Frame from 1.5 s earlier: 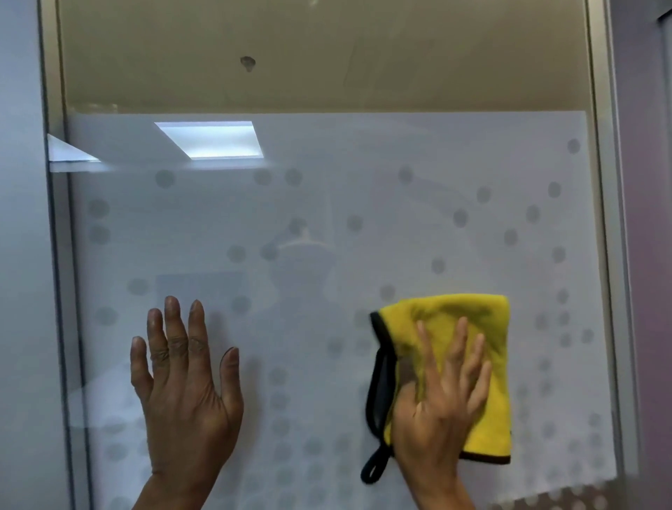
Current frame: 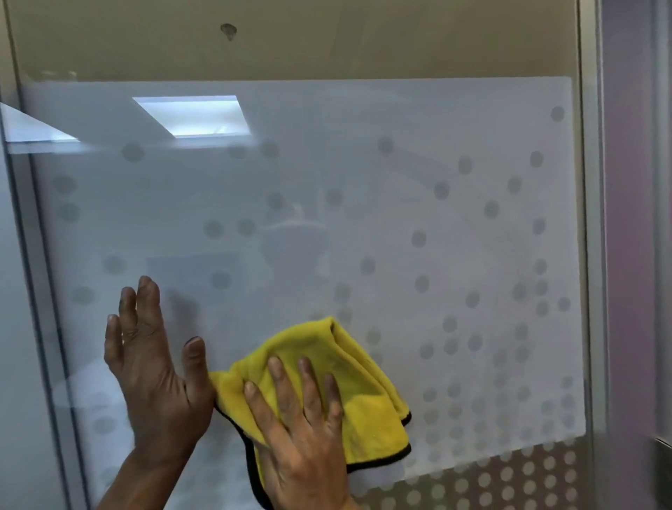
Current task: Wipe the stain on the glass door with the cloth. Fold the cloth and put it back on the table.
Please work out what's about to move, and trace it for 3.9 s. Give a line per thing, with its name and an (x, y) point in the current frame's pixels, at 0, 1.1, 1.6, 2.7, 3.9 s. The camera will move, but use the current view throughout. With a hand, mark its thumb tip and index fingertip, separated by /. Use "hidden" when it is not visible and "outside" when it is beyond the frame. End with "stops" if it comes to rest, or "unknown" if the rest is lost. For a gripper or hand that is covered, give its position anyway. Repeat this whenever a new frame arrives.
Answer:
yellow cloth with black trim: (313, 405) (344, 300) (381, 458) outside hidden
left hand: (188, 330)/(146, 288) (183, 324)/(157, 286) (209, 365)/(195, 324) outside unknown
right hand: (261, 416)/(251, 377) (291, 299)/(297, 254) (344, 492)/(331, 445) outside unknown

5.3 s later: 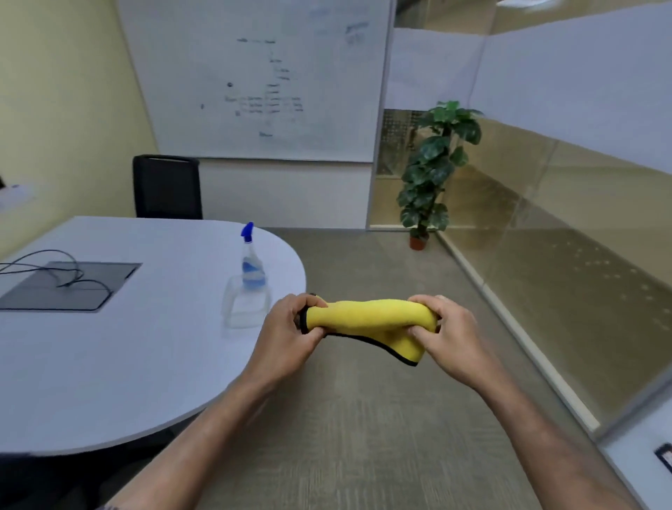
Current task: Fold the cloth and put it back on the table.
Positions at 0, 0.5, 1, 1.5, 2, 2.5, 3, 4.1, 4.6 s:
yellow cloth with black trim: (368, 324) (319, 264) (276, 241) (232, 247) (240, 245) (241, 263) (238, 270) (238, 282) (239, 283)
left hand: (320, 332)/(328, 312) (279, 282)/(275, 273) (248, 275)/(243, 265) (219, 256)/(222, 264) (225, 257)/(231, 258) (227, 272)/(221, 272) (219, 284)/(214, 280) (228, 293)/(223, 291) (231, 290)/(224, 286)
right hand: (410, 330)/(402, 304) (342, 268)/(345, 266) (310, 257)/(301, 242) (274, 273)/(267, 262) (280, 257)/(258, 283) (262, 276)/(268, 269) (261, 276)/(269, 273) (256, 288)/(259, 289) (251, 283)/(261, 282)

